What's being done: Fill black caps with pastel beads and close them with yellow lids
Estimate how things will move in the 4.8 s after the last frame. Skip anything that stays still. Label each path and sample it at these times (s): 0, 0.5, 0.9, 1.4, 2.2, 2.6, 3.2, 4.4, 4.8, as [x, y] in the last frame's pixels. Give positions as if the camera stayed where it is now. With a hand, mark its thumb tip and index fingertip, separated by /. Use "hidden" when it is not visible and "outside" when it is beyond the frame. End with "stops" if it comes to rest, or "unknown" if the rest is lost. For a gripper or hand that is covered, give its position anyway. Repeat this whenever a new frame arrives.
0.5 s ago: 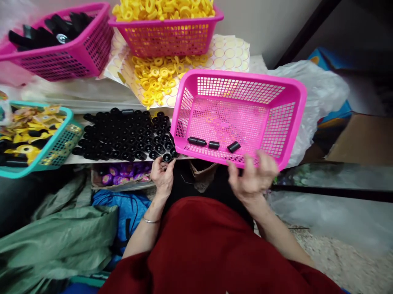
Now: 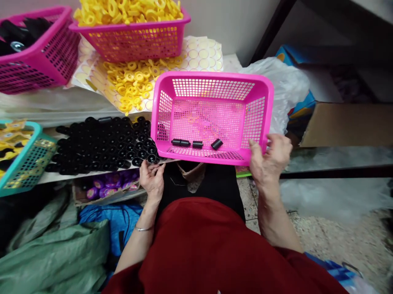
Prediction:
pink plastic basket: [211, 118] [215, 115] [215, 115] [215, 115] [215, 115] [215, 115] [215, 117] [246, 119] [243, 122]
black cap: [217, 145] [218, 142] [226, 145] [224, 148] [224, 151] [222, 154] hidden hidden hidden
black cap: [185, 144] [185, 144] [186, 144] [205, 145] [206, 147] [208, 150] [180, 171] hidden hidden
black cap: [198, 145] [198, 145] [198, 145] [198, 145] [198, 145] [198, 145] [198, 145] [198, 145] [223, 150]
left hand: [164, 163]/[148, 159] [172, 158]/[168, 154] [184, 146]/[185, 146] [211, 154]/[208, 142] [214, 155]/[211, 145] [216, 157]/[213, 148] [190, 172]/[182, 161] unknown
right hand: [247, 139]/[256, 135] [221, 145]/[216, 144] [224, 151]/[225, 147] [223, 153]/[218, 144] [225, 155]/[218, 150] [219, 159]/[216, 154] [207, 169]/[209, 153] [249, 175]/[241, 171] [243, 178]/[238, 174]

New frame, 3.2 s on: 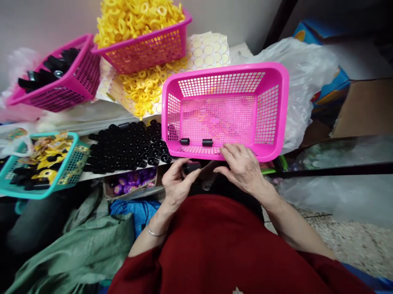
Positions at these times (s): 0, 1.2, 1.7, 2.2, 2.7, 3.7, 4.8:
pink plastic basket: [222, 113] [256, 112] [252, 116] [252, 141] [325, 214] [391, 284] [391, 284]
black cap: [208, 142] [208, 142] [234, 147] hidden hidden hidden [276, 181]
black cap: [185, 141] [185, 141] hidden hidden hidden [268, 190] [261, 181]
right hand: [216, 166]/[218, 150] [260, 172]/[251, 168] [253, 175]/[248, 171] [268, 201]/[264, 198] outside/[336, 280] [277, 197]/[284, 183] [292, 195]/[294, 181]

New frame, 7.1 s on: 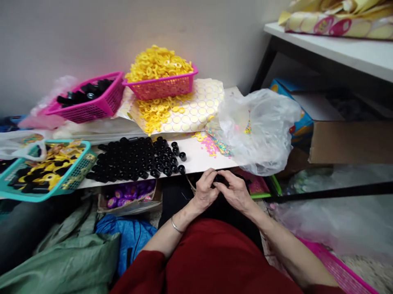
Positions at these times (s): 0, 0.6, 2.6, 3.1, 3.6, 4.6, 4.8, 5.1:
left hand: [217, 181]/[218, 172] [188, 174]/[188, 169] unknown
right hand: [217, 180]/[214, 172] [186, 149]/[181, 146] unknown

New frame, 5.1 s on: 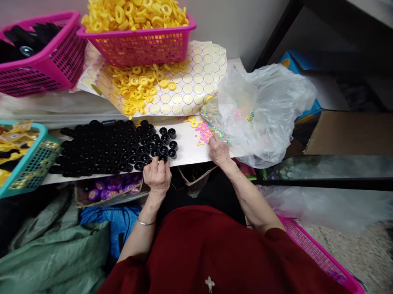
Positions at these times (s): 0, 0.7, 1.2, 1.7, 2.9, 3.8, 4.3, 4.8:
black cap: [163, 158] [198, 153] stops
left hand: [168, 162]/[164, 161] [200, 155]/[197, 148] [205, 154]/[200, 147] [204, 156]/[200, 147] [203, 157]/[204, 150] [202, 157]/[203, 151] [191, 163]/[187, 161] [181, 154]/[174, 150]
right hand: [214, 143]/[209, 144] [212, 147]/[211, 151] [212, 146]/[209, 150] [215, 144]/[211, 147] [203, 151]/[202, 156] [203, 153]/[202, 156] [208, 142]/[207, 145] [209, 142]/[207, 146]

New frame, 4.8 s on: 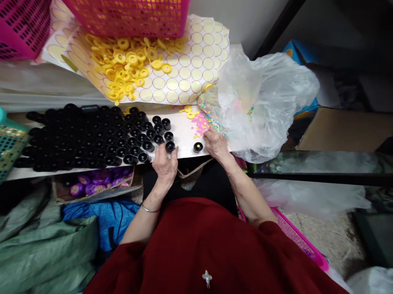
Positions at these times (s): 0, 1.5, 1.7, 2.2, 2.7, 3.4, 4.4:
black cap: [170, 147] [185, 146] stops
black cap: [168, 136] [168, 136] [168, 136] [169, 136] [170, 146] [176, 154] [176, 156]
left hand: [176, 148]/[168, 143] [189, 149]/[184, 142] [188, 151]/[179, 140] [173, 141]/[171, 132] [171, 148]/[172, 137] [179, 156]/[171, 144] [178, 158]/[171, 145]
right hand: [206, 136]/[203, 140] [199, 132]/[196, 136] [206, 132]/[202, 134] [204, 135]/[201, 139] [208, 145]/[206, 145] [186, 152]/[184, 155] [181, 153]/[177, 156]

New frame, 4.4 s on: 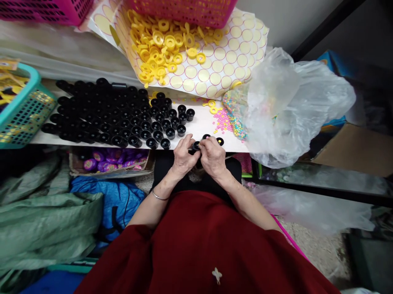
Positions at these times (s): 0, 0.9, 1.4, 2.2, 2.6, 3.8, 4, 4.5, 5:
black cap: [196, 146] [194, 147] [194, 145] [208, 125] stops
black cap: hidden hidden [181, 130] [181, 130] [181, 130] [183, 126] [185, 126] [205, 138] [211, 136]
left hand: [196, 149]/[192, 134] [197, 147]/[193, 136] [196, 147]/[192, 135] [192, 141]/[184, 135] [203, 147]/[189, 135] [189, 130]/[182, 126] [188, 130]/[185, 128] [205, 142]/[203, 144] [213, 140]/[212, 136]
right hand: [202, 144]/[196, 147] [198, 145]/[195, 150] [197, 146]/[193, 148] [225, 131]/[221, 134] [224, 146]/[223, 136] [226, 135]/[223, 137] [224, 138]/[221, 140] [227, 137]/[224, 139] [227, 139]/[223, 143]

